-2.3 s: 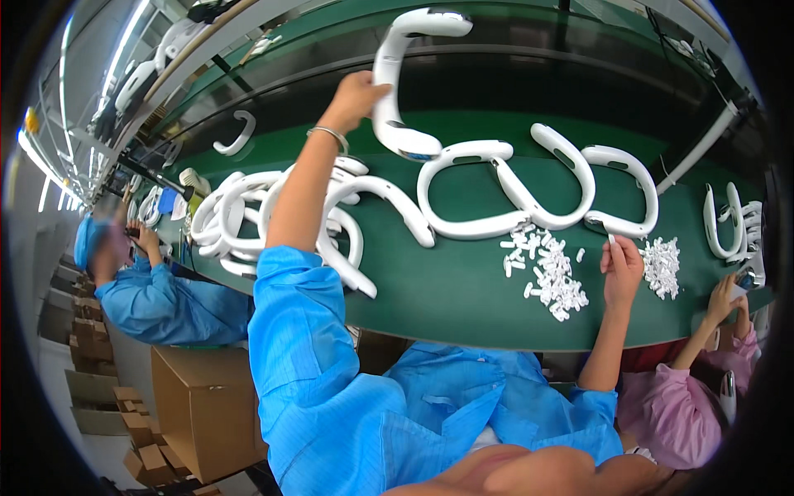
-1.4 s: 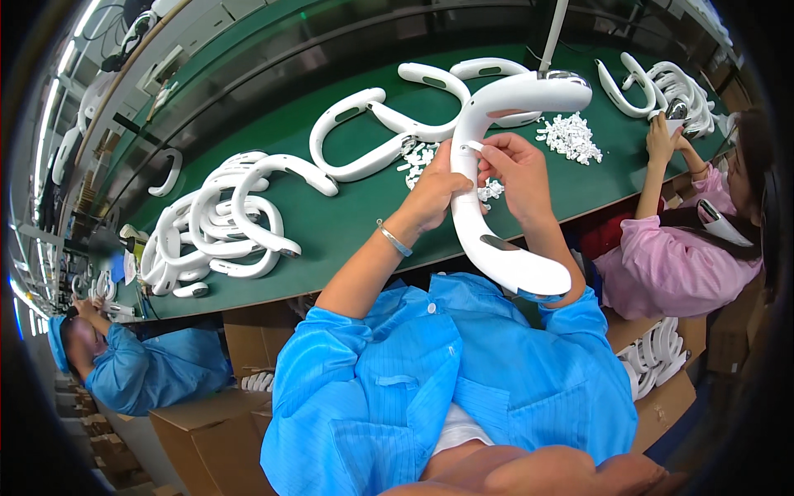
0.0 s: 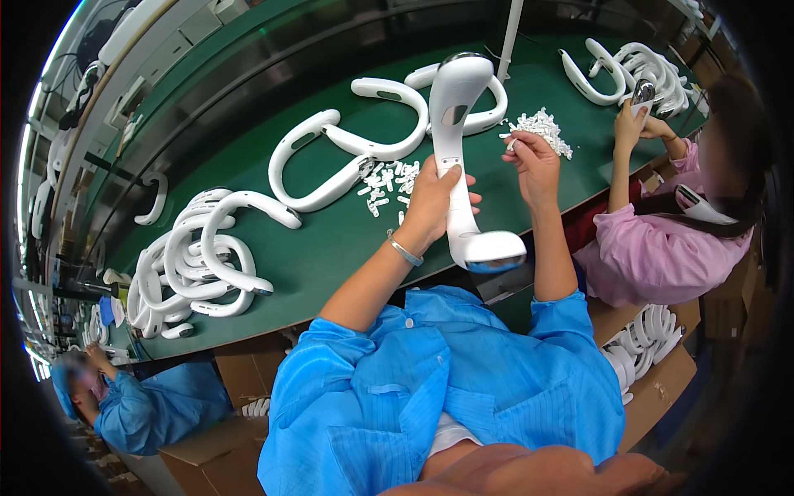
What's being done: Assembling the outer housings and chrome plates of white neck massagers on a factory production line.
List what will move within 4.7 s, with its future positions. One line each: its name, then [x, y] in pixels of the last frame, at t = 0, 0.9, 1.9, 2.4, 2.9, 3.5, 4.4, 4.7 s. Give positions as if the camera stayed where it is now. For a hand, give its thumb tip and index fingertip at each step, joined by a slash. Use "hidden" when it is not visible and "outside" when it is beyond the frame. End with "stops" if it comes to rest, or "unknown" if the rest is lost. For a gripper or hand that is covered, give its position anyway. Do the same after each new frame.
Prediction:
white neck massager with chrome plates: [452, 167] [459, 178] [447, 184] [459, 180] [517, 120] [611, 104] [623, 83] [623, 83]
white neck massager with chrome plates: [161, 197] [161, 197] [161, 197] [161, 197] [161, 197] [161, 197] [210, 94] [254, 52]
small white plastic cap: [511, 146] [469, 174] [464, 182] hidden hidden hidden hidden hidden
left hand: [457, 164]/[455, 159] [470, 177]/[469, 168] [462, 187]/[465, 174] [462, 177]/[468, 172] [519, 111]/[516, 115] [311, 119]/[299, 105] [216, 104]/[203, 90] [256, 72]/[243, 57]
right hand: [518, 143]/[514, 133] [480, 185]/[478, 173] [473, 189]/[472, 181] [473, 180]/[471, 164] [528, 172]/[497, 171] [600, 103]/[612, 118] [523, 121]/[520, 113] [513, 127]/[513, 124]

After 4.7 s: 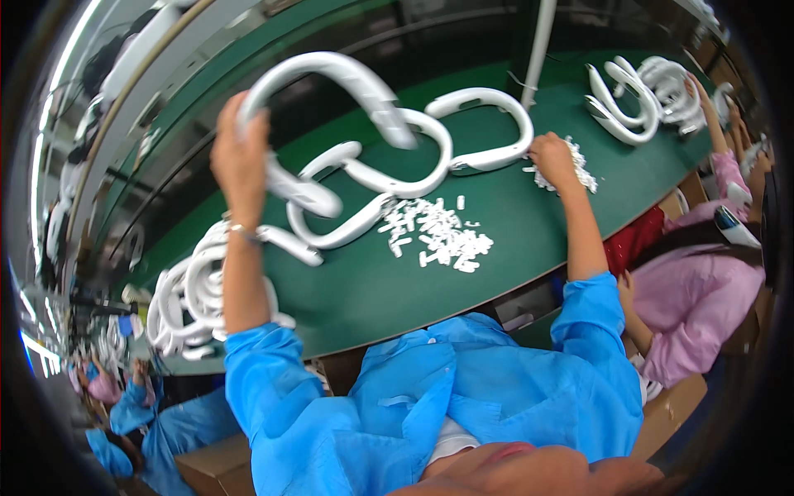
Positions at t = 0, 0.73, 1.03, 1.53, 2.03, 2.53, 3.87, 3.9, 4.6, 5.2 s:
white neck massager with chrome plates: [258, 99] [493, 174] [477, 187] [473, 197] [476, 232] [481, 230] [455, 211] [455, 211] [469, 213] [479, 228]
small white plastic cap: hidden [520, 161] [489, 177] [489, 195] hidden hidden [469, 257] [467, 258] [469, 264] [469, 269]
left hand: [263, 116]/[248, 99] [478, 197]/[487, 193] [485, 221]/[486, 195] [478, 209]/[479, 189] [485, 242]/[485, 213] [487, 250]/[487, 221] [458, 253]/[469, 246] [457, 253]/[468, 246] [472, 279]/[474, 238] [472, 275]/[472, 243]
right hand: [532, 154]/[533, 151] [529, 169]/[525, 156] [499, 184]/[498, 175] [496, 200]/[498, 190] [494, 248]/[492, 221] [482, 253]/[483, 227] [483, 264]/[476, 260] [480, 267]/[473, 262] [478, 262]/[464, 257] [480, 274]/[476, 265]

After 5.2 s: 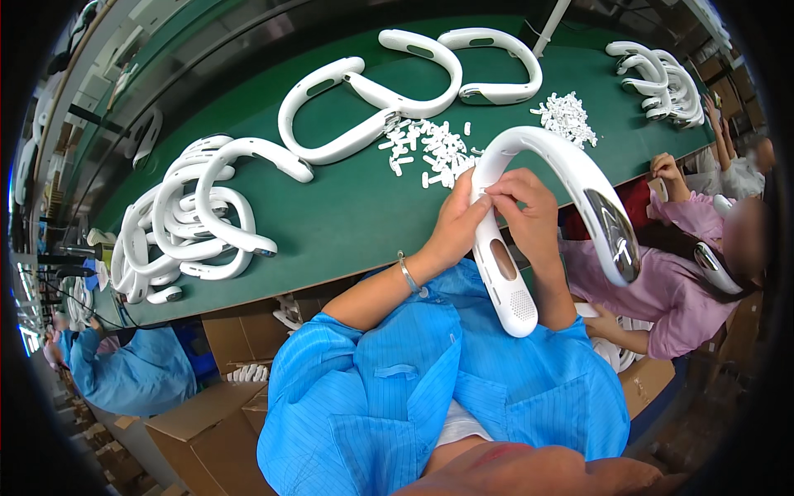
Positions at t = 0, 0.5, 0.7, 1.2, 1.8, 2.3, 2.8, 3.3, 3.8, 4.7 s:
white neck massager with chrome plates: [493, 155] [495, 157] [499, 164] [493, 172] [418, 149] [443, 152] [461, 160] [460, 181] [456, 193] [461, 192]
small white plastic cap: hidden hidden hidden hidden hidden hidden [464, 168] [466, 174] [469, 182] [468, 193]
left hand: [486, 199]/[486, 167] [484, 200]/[482, 170] [486, 202]/[485, 171] [482, 203]/[480, 178] [429, 175]/[429, 166] [457, 173]/[460, 166] [478, 196]/[465, 158] [465, 194]/[463, 168] [467, 196]/[456, 159] [468, 203]/[463, 174]
right hand: [494, 200]/[491, 188] [498, 201]/[493, 172] [498, 203]/[490, 175] [495, 200]/[490, 180] [487, 150]/[477, 140] [478, 160]/[480, 147] [468, 178]/[478, 175] [471, 181]/[476, 170] [475, 187]/[477, 181] [480, 196]/[478, 190]

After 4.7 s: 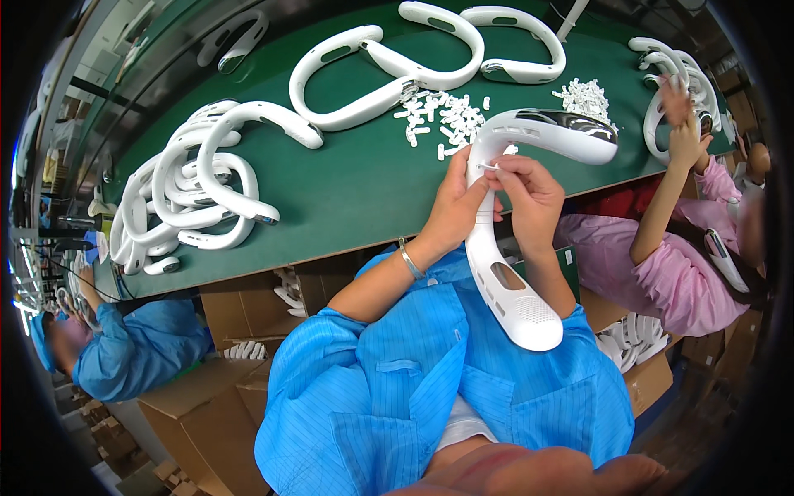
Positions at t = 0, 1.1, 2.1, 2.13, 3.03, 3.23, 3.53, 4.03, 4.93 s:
white neck massager with chrome plates: [480, 167] [491, 180] [596, 99] [596, 99] [683, 93] [671, 96] [670, 124] [642, 75] hidden
white neck massager with chrome plates: [254, 19] [254, 19] [254, 19] [254, 19] [254, 19] [254, 19] [254, 19] outside hidden
left hand: [488, 179]/[483, 149] [492, 189]/[497, 170] [573, 77]/[582, 94] [573, 77]/[583, 92] outside [356, 8]/outside [331, 28]/[337, 5] outside outside
right hand: [501, 172]/[499, 165] [502, 189]/[497, 174] [599, 153]/[564, 132] [596, 154]/[565, 133] [642, 90]/[646, 99] [640, 92]/[641, 101] [644, 105]/[646, 108] [576, 104]/[575, 94] [562, 106]/[562, 100]

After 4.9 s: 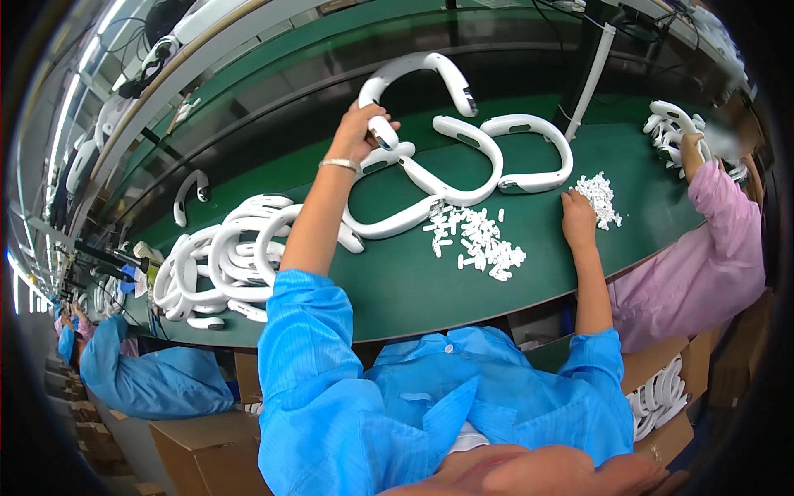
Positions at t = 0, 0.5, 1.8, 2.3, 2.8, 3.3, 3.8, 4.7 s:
white neck massager with chrome plates: [403, 64] [541, 145] [526, 215] [508, 236] [494, 260] [469, 268] [462, 274] [512, 273]
small white plastic cap: hidden [573, 192] [529, 215] [511, 248] [512, 263] [497, 261] [477, 260] hidden
left hand: [381, 111]/[378, 103] [436, 165]/[464, 169] [499, 255]/[513, 245] [485, 254]/[505, 261] [497, 300]/[503, 263] [482, 273]/[488, 262] [484, 276]/[477, 253] [476, 279]/[472, 263]
right hand: [569, 203]/[569, 197] [573, 195]/[574, 192] [536, 221]/[532, 210] [515, 251]/[515, 241] [519, 270]/[518, 265] [503, 268]/[501, 256] [483, 267]/[486, 261] [489, 274]/[501, 249]

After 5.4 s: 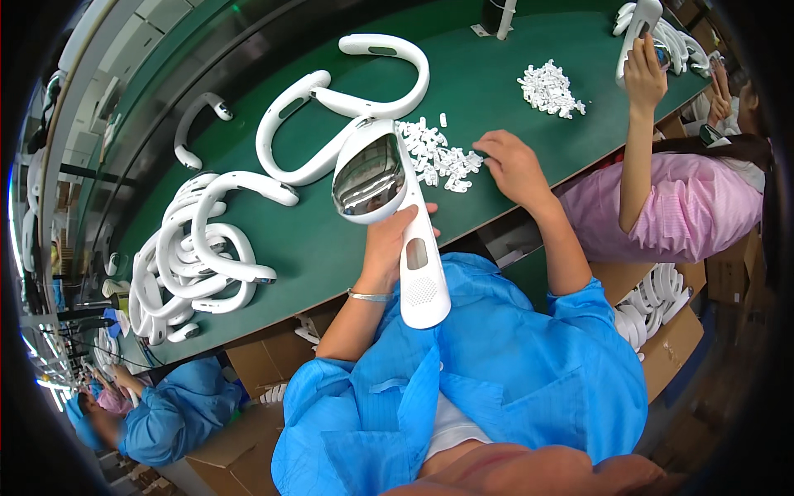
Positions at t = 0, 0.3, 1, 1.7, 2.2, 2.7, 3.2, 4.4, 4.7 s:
white neck massager with chrome plates: [382, 143] [378, 138] [413, 149] [412, 148] [414, 145] [426, 158] [445, 156] [614, 41] [582, 14]
white neck massager with chrome plates: [189, 119] [189, 119] [189, 119] [189, 119] [189, 119] [189, 119] [189, 119] [283, 42] [280, 31]
small white plastic cap: hidden hidden [466, 172] [448, 170] [443, 173] [446, 183] hidden hidden hidden
left hand: [415, 208]/[418, 197] [420, 204]/[419, 187] [442, 191]/[437, 171] [446, 189]/[437, 163] [450, 190]/[441, 162] [446, 192]/[443, 168] [449, 181]/[453, 167] [301, 33]/[287, 23] [289, 28]/[279, 30]
right hand: [492, 156]/[482, 143] [481, 158]/[476, 150] [474, 170]/[463, 166] [456, 181]/[449, 166] [455, 181]/[450, 172] [458, 194]/[456, 180] [483, 182]/[465, 169] [613, 58]/[620, 66] [474, 103]/[456, 96]

